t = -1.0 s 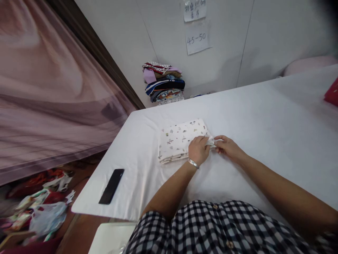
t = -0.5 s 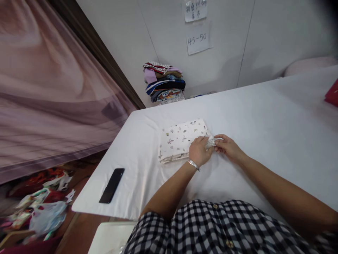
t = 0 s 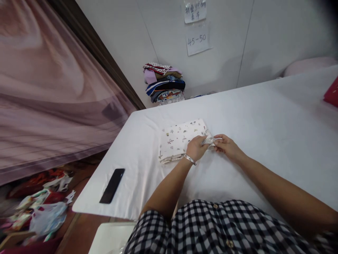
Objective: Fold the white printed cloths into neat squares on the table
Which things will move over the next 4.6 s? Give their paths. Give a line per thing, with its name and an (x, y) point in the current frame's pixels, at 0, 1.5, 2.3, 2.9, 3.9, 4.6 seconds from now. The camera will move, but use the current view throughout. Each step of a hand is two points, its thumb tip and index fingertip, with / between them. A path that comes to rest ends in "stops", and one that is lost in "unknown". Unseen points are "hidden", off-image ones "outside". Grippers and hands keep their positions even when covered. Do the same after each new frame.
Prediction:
left hand: (208, 144)/(209, 140) (207, 146)/(209, 140) (206, 144)/(208, 138) (207, 145)/(209, 138) (198, 157)/(198, 146) (163, 165)/(159, 155)
right hand: (213, 142)/(215, 139) (214, 147)/(214, 138) (215, 145)/(218, 147) (213, 145)/(216, 146) (212, 145)/(213, 139) (213, 148)/(213, 142)

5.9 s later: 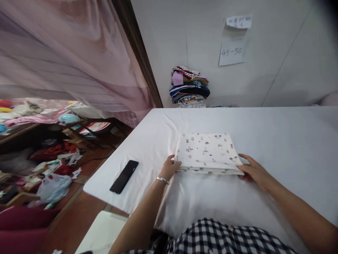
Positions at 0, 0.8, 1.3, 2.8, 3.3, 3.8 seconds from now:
white printed cloth: (208, 152) (219, 157) (218, 156) (216, 160) (218, 159) (215, 157)
left hand: (182, 162)/(176, 156) (201, 166)/(198, 153) (207, 170)/(203, 156) (202, 149)/(195, 139) (205, 153)/(198, 141) (209, 169)/(206, 158)
right hand: (238, 164)/(238, 154) (251, 167)/(251, 156) (254, 166)/(250, 152) (219, 142)/(222, 133) (221, 147)/(220, 137) (226, 163)/(220, 152)

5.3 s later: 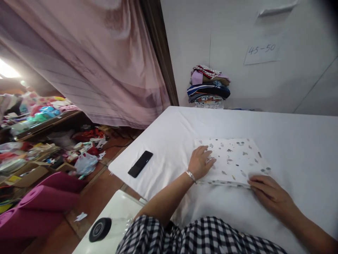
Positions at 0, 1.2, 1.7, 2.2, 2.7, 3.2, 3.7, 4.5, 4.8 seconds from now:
white printed cloth: (231, 162) (229, 161) (230, 161) (225, 141) stops
left hand: (215, 163)/(212, 156) (201, 142)/(194, 137) (204, 137)/(200, 137) (211, 123)/(206, 119) (214, 144)/(213, 138) (219, 149)/(222, 148) (213, 145)/(217, 145) (195, 144)/(200, 144) (194, 144)/(198, 143)
right hand: (256, 191)/(248, 184) (247, 144)/(252, 137) (247, 140)/(249, 133) (247, 127)/(256, 125) (259, 151)/(259, 146) (256, 157)/(247, 153) (255, 160)/(246, 158) (251, 164)/(246, 160) (251, 165)/(246, 161)

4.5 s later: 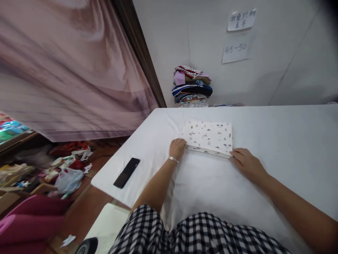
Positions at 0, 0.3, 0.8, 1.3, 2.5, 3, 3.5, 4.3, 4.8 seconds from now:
left hand: (182, 145)/(186, 144) (181, 145)/(185, 144) (194, 147)/(196, 147) (190, 147)/(191, 147) (191, 148)/(194, 148) (202, 144)/(199, 137) (201, 144)/(195, 137) (193, 134)/(188, 128) (194, 135)/(188, 130)
right hand: (233, 158)/(229, 154) (233, 158)/(230, 155) (222, 154)/(218, 151) (224, 156)/(220, 154) (217, 153)/(212, 152) (217, 155)/(212, 154) (214, 145)/(215, 139) (215, 146)/(215, 140) (212, 136)/(214, 130)

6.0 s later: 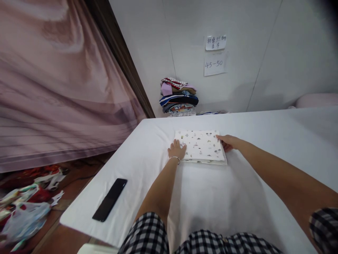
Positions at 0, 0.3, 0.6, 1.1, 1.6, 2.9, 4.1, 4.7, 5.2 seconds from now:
left hand: (185, 145)/(179, 140) (185, 145)/(179, 140) (185, 145)/(178, 140) (186, 144)/(180, 139) (219, 160)/(219, 156) (223, 167)/(221, 155) (208, 158)/(213, 148) (194, 149)/(199, 138) (187, 132)/(187, 122)
right hand: (215, 137)/(217, 142) (216, 136)/(216, 141) (216, 138)/(218, 138) (217, 139)/(220, 139) (223, 146)/(219, 149) (226, 156)/(226, 146) (223, 137)/(219, 141) (222, 139)/(217, 138) (227, 153)/(223, 136)

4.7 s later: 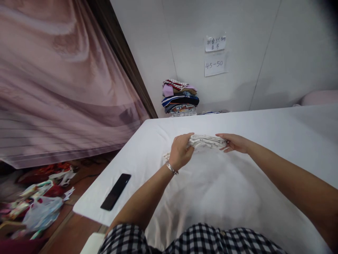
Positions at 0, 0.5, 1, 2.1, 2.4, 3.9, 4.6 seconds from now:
white printed cloth: (203, 144) (195, 140) (202, 95) (211, 154) stops
left hand: (191, 146)/(195, 135) (182, 129)/(182, 120) (180, 88)/(179, 82) (186, 172)/(194, 168) (192, 144)/(194, 145) (194, 135)/(190, 136) (207, 138)/(201, 134)
right hand: (219, 137)/(215, 136) (221, 149)/(218, 133) (225, 84)/(221, 80) (238, 178)/(227, 173) (212, 165)/(206, 156) (208, 172)/(203, 162) (207, 171)/(203, 161)

